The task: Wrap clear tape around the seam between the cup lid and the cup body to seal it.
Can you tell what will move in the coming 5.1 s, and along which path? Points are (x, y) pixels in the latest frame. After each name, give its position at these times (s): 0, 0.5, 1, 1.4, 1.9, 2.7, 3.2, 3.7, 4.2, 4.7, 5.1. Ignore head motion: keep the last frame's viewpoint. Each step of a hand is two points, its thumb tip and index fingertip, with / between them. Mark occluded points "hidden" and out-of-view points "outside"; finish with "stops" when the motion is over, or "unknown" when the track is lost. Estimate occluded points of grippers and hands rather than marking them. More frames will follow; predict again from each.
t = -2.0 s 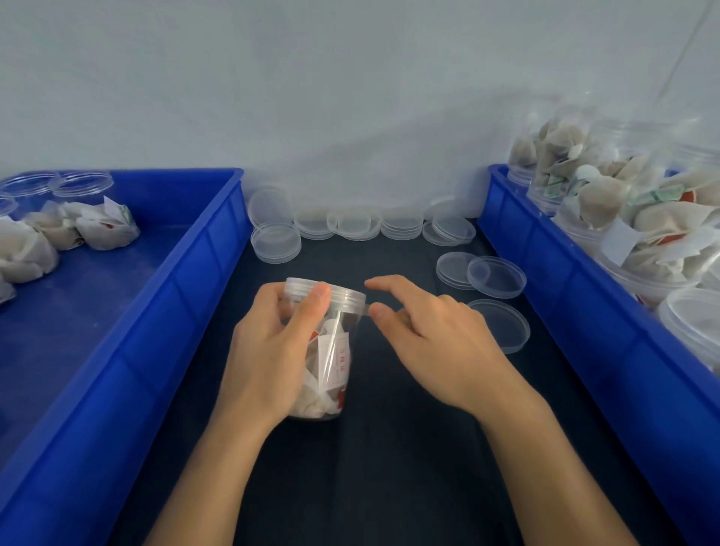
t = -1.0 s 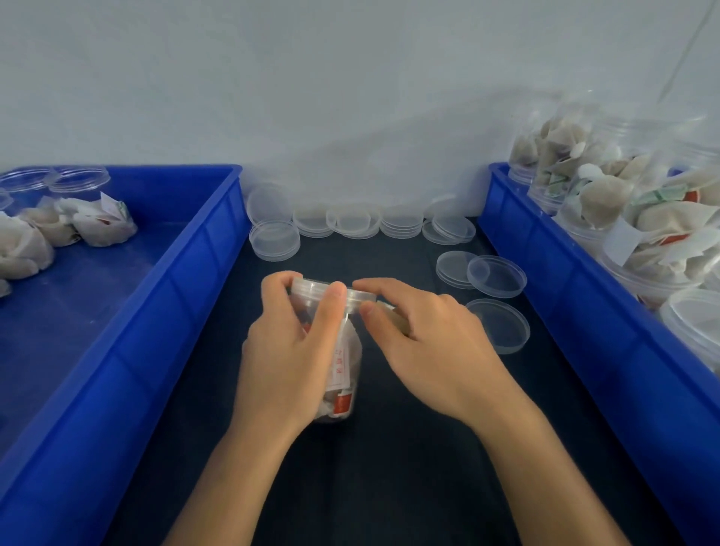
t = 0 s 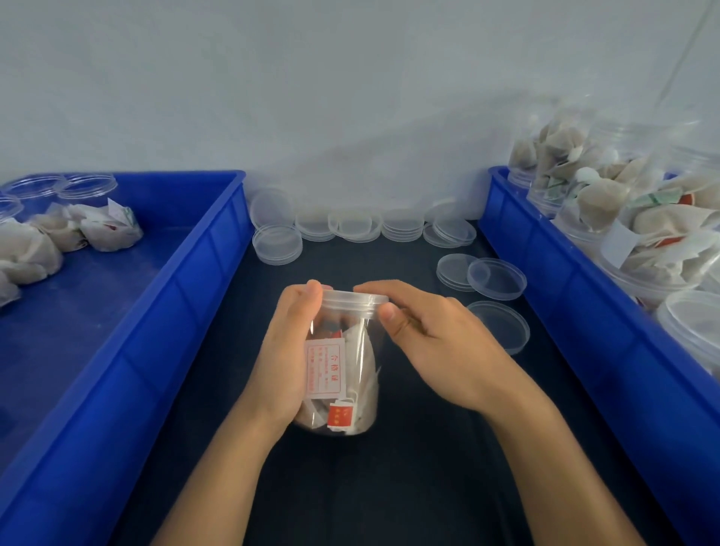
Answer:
lidded clear plastic cup of tea bags: (341, 362) (331, 340) (331, 349) (332, 354) (335, 349) (329, 351) (336, 352) (332, 346) (331, 351) (336, 351) (321, 344)
roll of clear tape: hidden hidden hidden hidden (398, 320) (405, 316) (409, 313) (384, 307) (381, 306) stops
left hand: (313, 287)/(337, 303) (347, 293)/(311, 264) (322, 290)/(315, 283) (320, 291)/(325, 290) (331, 296)/(312, 265) (315, 287)/(326, 293) (315, 291)/(315, 264) (333, 295)/(305, 258) (326, 293)/(317, 270) (331, 296)/(313, 278) (328, 287)/(305, 262)
right hand: (382, 302)/(358, 289) (378, 303)/(355, 277) (383, 300)/(362, 284) (374, 306)/(374, 307) (370, 301)/(373, 304) (381, 300)/(362, 287) (383, 303)/(370, 293) (368, 304)/(352, 278) (376, 296)/(367, 277) (373, 301)/(362, 285) (374, 306)/(352, 275)

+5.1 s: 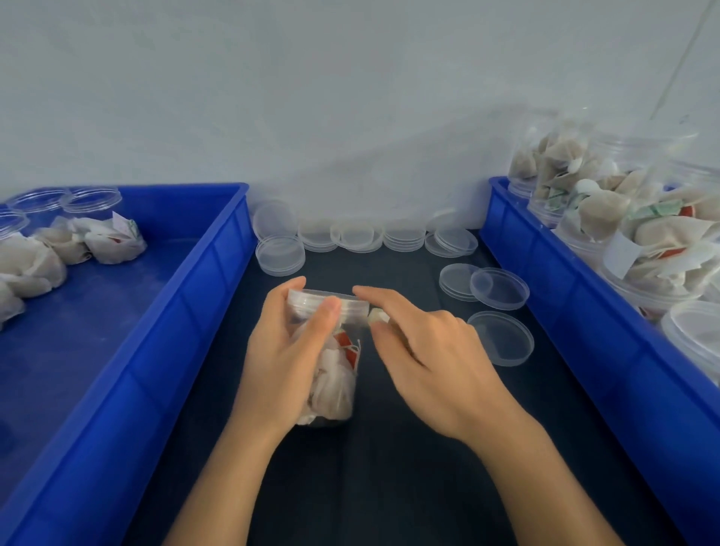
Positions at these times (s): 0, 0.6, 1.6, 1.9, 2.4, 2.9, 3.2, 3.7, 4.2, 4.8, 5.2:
lidded clear plastic cup of tea bags: (327, 358) (335, 369) (334, 356) (337, 362) (336, 363) (329, 349) (318, 351) (313, 344) (317, 352) (328, 364) (325, 359)
roll of clear tape: (381, 319) hidden (388, 311) (396, 315) (401, 325) (399, 351) (387, 345) (384, 328) (398, 329) (408, 330) (407, 328)
left hand: (334, 300)/(310, 275) (322, 302)/(336, 301) (324, 303)/(309, 275) (320, 303)/(322, 285) (308, 303)/(322, 282) (362, 330)/(303, 266) (356, 326)/(296, 272) (359, 321)/(304, 277) (367, 325)/(310, 301) (362, 320)/(319, 300) (365, 320)/(315, 296)
right hand: (380, 319)/(357, 288) (386, 313)/(368, 291) (378, 313)/(365, 282) (382, 313)/(367, 289) (380, 319)/(372, 309) (371, 317)/(401, 322) (388, 329)/(400, 368) (384, 334)/(395, 358) (377, 321)/(403, 348) (374, 315)/(408, 350) (371, 314)/(405, 344)

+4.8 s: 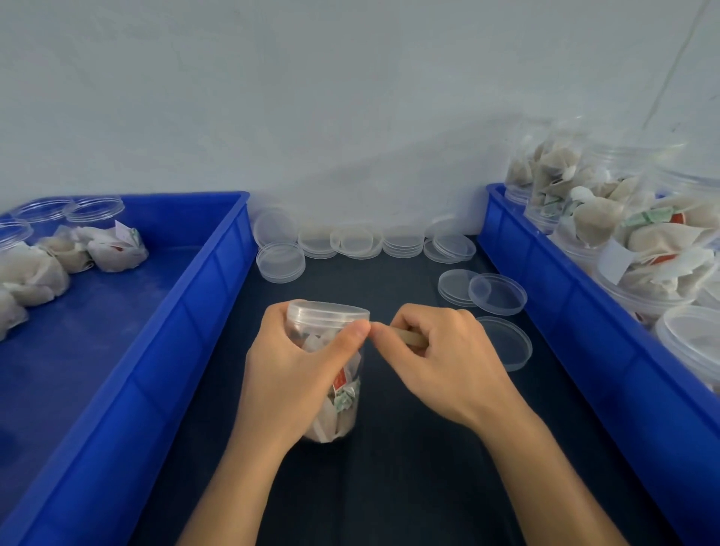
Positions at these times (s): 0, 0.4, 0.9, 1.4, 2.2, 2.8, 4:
lidded clear plastic cup of tea bags: (328, 370) (325, 366) (324, 380) (329, 373) (333, 356) (337, 355) (351, 376)
roll of clear tape: (407, 337) (406, 334) (403, 337) (412, 312) (398, 362) stops
left hand: (361, 327)/(319, 307) (365, 327)/(315, 304) (344, 325)/(325, 330) (311, 310)/(364, 333) (325, 308)/(310, 297) (340, 315)/(312, 297) (325, 319)/(344, 323)
right hand: (373, 322)/(407, 356) (370, 321)/(404, 351) (375, 322)/(406, 354) (417, 299)/(426, 334) (360, 316)/(356, 310) (367, 318)/(365, 318) (365, 321)/(362, 300)

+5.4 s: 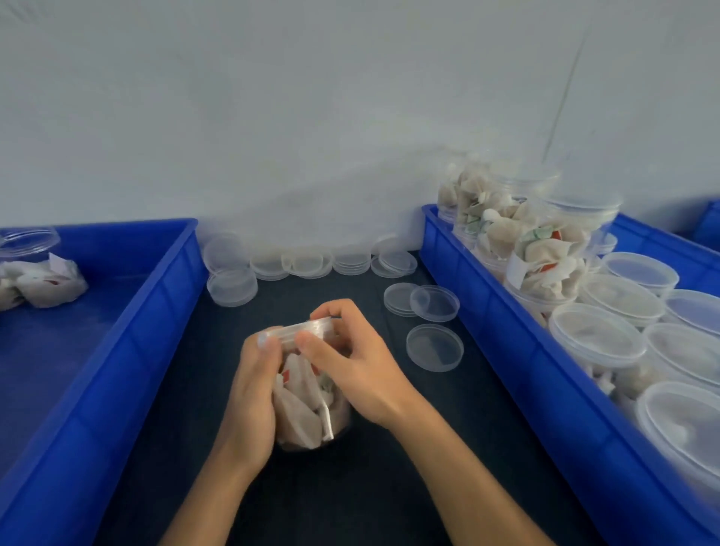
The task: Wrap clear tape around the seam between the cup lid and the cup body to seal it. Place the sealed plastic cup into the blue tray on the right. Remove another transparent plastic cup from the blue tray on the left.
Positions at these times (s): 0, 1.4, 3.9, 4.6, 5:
lidded clear plastic cup of tea bags: (306, 385) outside hidden hidden hidden
left hand: (273, 336)/(300, 337) outside outside outside outside
right hand: (300, 337)/(311, 324) outside outside outside outside

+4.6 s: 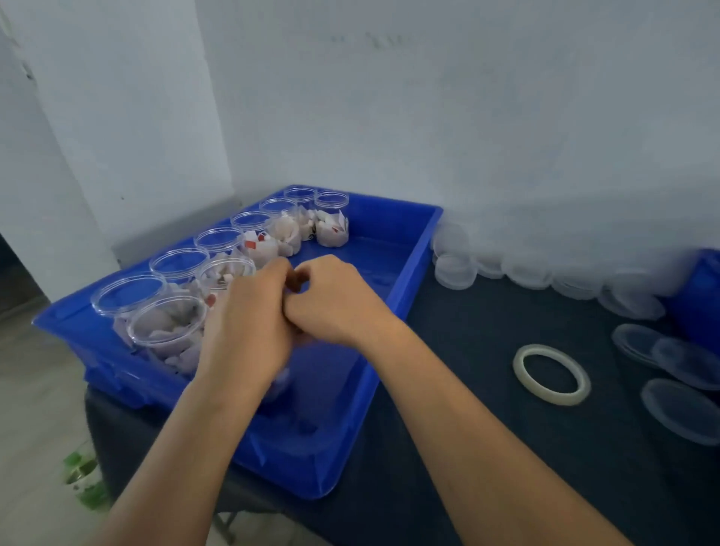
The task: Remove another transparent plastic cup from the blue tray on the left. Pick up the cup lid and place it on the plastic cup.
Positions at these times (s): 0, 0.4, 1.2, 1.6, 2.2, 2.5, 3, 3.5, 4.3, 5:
clear plastic cup of tea bags: (268, 366) (277, 366) (446, 229) (504, 347) (524, 341) (523, 339) (520, 335) (523, 338) stops
clear round plastic lid: (685, 411) (685, 411) (685, 411) (685, 411) (695, 415) (670, 401) (604, 315) (528, 301) (533, 316) (531, 315)
left hand: (300, 318)/(297, 287) (285, 302)/(304, 277) (442, 182)/(439, 152) (513, 319)/(517, 292) (523, 315)/(514, 282) (536, 332)/(504, 286) (548, 348)/(499, 292) (552, 346)/(522, 282) (561, 349)/(527, 284) (556, 346)/(511, 288)
right hand: (293, 296)/(295, 308) (305, 316)/(296, 295) (488, 188)/(474, 193) (542, 319)/(523, 314) (621, 368)/(639, 354) (637, 388)/(658, 378) (660, 283)/(612, 291) (544, 255)/(542, 288) (523, 270)/(534, 296) (520, 270)/(522, 294)

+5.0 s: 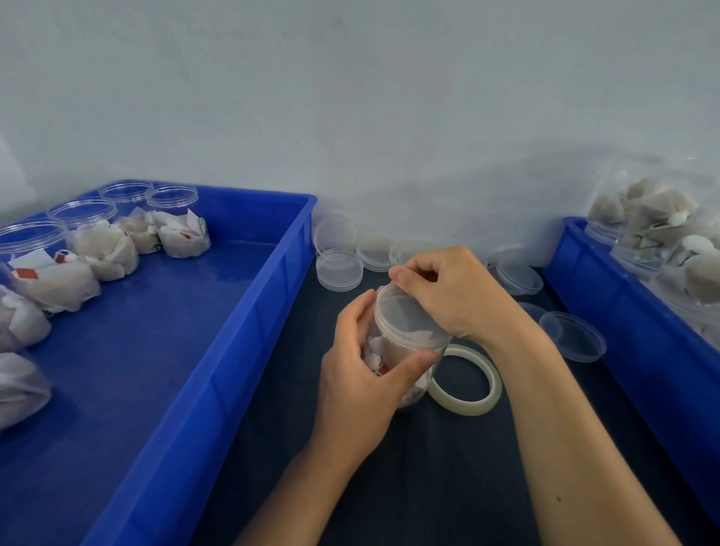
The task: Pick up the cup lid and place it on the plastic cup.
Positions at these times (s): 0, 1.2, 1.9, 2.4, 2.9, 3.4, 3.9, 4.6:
clear plastic cup of tea bags: (403, 358) (406, 361) (405, 361) (389, 355) (382, 356) (387, 349) stops
clear round plastic lid: (413, 316) (408, 315) (406, 316) (391, 308) (386, 311) (398, 314) (397, 316) (392, 310)
left hand: (435, 360)/(381, 291) (418, 341)/(395, 301) (416, 339)/(395, 300) (397, 322)/(381, 289) (398, 334)/(372, 298) (421, 344)/(382, 296) (422, 347)/(383, 295) (421, 337)/(375, 291)
right hand: (391, 266)/(398, 294) (416, 347)/(364, 296) (411, 345)/(359, 309) (367, 320)/(343, 280) (387, 332)/(362, 287) (366, 313)/(383, 300) (368, 287)/(392, 277) (367, 318)/(366, 280)

